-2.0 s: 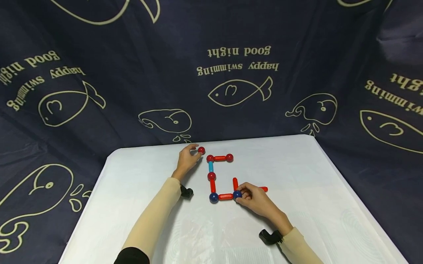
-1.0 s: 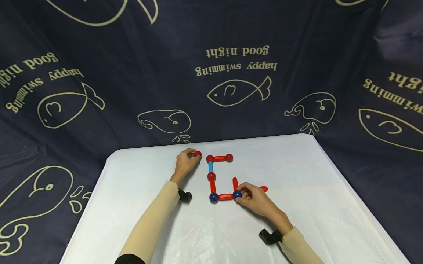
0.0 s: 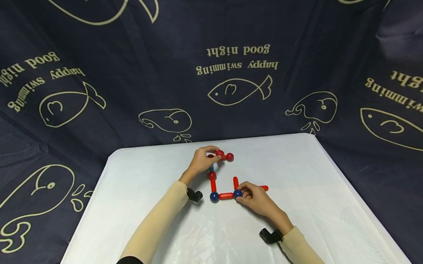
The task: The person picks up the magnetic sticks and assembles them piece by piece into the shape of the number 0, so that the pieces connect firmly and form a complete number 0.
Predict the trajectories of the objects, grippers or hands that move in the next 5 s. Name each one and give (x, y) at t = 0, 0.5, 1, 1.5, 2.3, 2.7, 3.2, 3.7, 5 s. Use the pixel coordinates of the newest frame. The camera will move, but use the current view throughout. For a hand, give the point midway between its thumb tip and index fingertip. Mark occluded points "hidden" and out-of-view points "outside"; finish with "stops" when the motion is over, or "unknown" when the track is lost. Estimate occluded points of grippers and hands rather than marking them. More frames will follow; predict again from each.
red magnetic ball: (221, 154) (230, 162) (232, 169) (234, 173) stops
red magnetic stick: (264, 188) (264, 188) (264, 188) (264, 188) (264, 188) (262, 189) (260, 189) (260, 189) (249, 176)
left hand: (221, 154) (231, 163) (234, 169) (235, 173) (220, 164) (212, 169) (212, 173) stops
right hand: (237, 197) (238, 196) (238, 196) (238, 196) (238, 197) (243, 193) (256, 190) (258, 191) (247, 174)

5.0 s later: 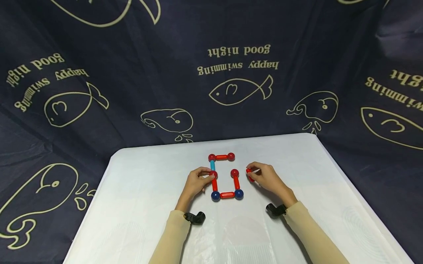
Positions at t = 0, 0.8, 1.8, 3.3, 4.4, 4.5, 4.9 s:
red magnetic stick: (250, 175) (241, 165) (234, 164) stops
right hand: (248, 173) (241, 162) (234, 158) (234, 165) stops

